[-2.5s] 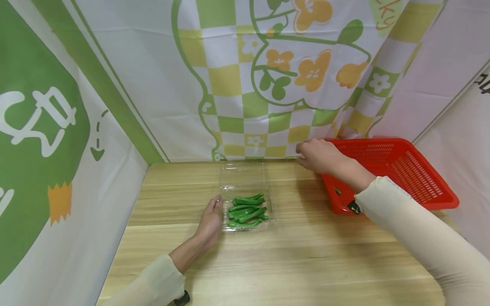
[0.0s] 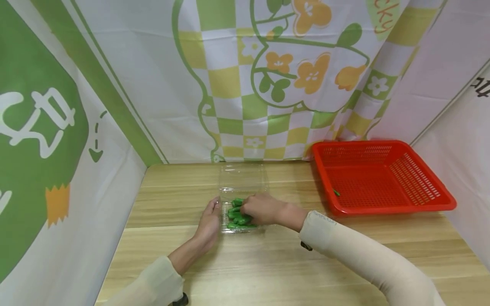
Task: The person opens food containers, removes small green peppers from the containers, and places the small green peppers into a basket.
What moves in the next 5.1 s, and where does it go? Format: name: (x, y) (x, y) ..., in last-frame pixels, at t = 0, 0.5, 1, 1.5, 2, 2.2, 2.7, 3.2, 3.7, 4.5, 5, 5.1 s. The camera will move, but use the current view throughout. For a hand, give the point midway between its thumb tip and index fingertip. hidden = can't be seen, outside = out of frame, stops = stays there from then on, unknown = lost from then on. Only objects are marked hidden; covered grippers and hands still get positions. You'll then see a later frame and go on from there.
small green pepper: (238, 202) (238, 202) (238, 202) (239, 204) (242, 202) (242, 200) (248, 195) (254, 187) (269, 178) (303, 156) (320, 150) (324, 150)
right hand: (244, 218) (240, 214) (241, 213) (239, 210) (238, 205) (238, 204) (240, 201) (245, 192) (257, 181) (288, 158) (305, 151) (308, 151)

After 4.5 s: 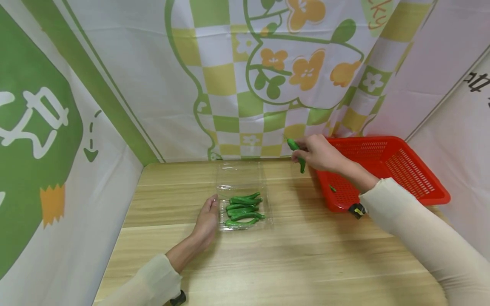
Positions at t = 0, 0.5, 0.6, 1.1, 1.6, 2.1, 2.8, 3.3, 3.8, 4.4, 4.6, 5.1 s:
small green pepper: (299, 153) (315, 147) (319, 147) (333, 146) (340, 150) (343, 156) (343, 168) (340, 174) (340, 176) (338, 175) (337, 175) (334, 175)
right hand: (285, 155) (301, 149) (304, 148) (318, 146) (328, 151) (332, 158) (330, 167) (326, 171) (325, 172) (324, 169) stops

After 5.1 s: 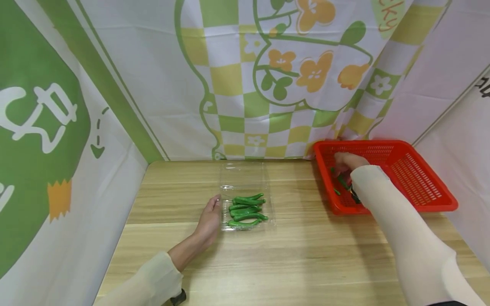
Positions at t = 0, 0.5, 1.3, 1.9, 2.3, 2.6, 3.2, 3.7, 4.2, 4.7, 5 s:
small green pepper: (247, 201) (247, 201) (247, 201) (247, 201) (247, 201) (247, 201) (247, 201) (247, 201) (247, 201) (237, 202) (236, 202)
right hand: (326, 170) (325, 171) (326, 149) (304, 154) (281, 167) (265, 181) (248, 193) (242, 198) (240, 202) stops

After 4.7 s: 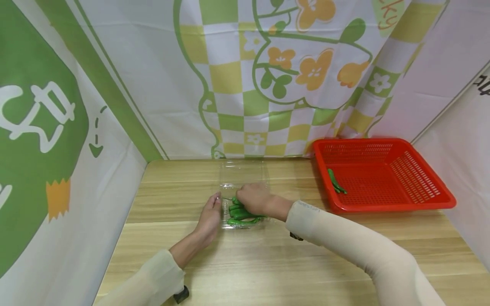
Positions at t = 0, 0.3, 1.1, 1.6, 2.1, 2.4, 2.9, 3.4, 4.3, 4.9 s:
small green pepper: (237, 201) (236, 201) (237, 197) (239, 194) (240, 191) (242, 188) (249, 182) (261, 174) (298, 154) (321, 146)
right hand: (240, 202) (239, 202) (241, 201) (242, 197) (243, 194) (245, 192) (248, 187) (260, 180) (295, 161) (317, 153)

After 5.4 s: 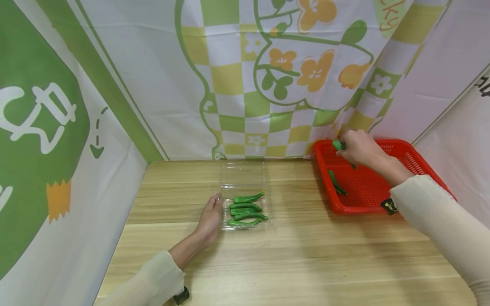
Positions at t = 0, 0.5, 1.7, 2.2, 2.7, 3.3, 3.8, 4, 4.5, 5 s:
small green pepper: (342, 150) (354, 156) (354, 172) (352, 177) (351, 179) (349, 179) (342, 184) stops
right hand: (333, 153) (343, 155) (339, 167) (335, 171) (333, 174) (331, 174) (330, 173) (329, 174) (333, 171) (335, 161)

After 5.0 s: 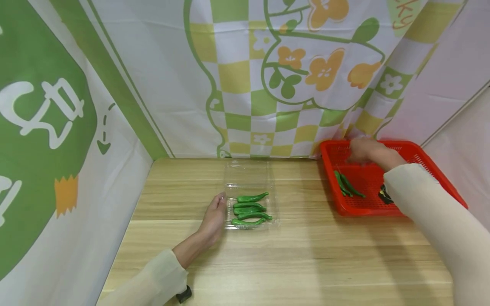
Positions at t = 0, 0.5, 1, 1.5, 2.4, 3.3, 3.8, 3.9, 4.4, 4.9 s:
small curved green pepper: (248, 224) (248, 224) (248, 224) (248, 224) (248, 224) (248, 224) (243, 224) (242, 223) (242, 219) (244, 214)
right hand: (342, 162) (331, 159) (306, 165) (281, 182) (251, 209) (241, 217) (237, 218) (236, 219) (237, 215) (242, 215)

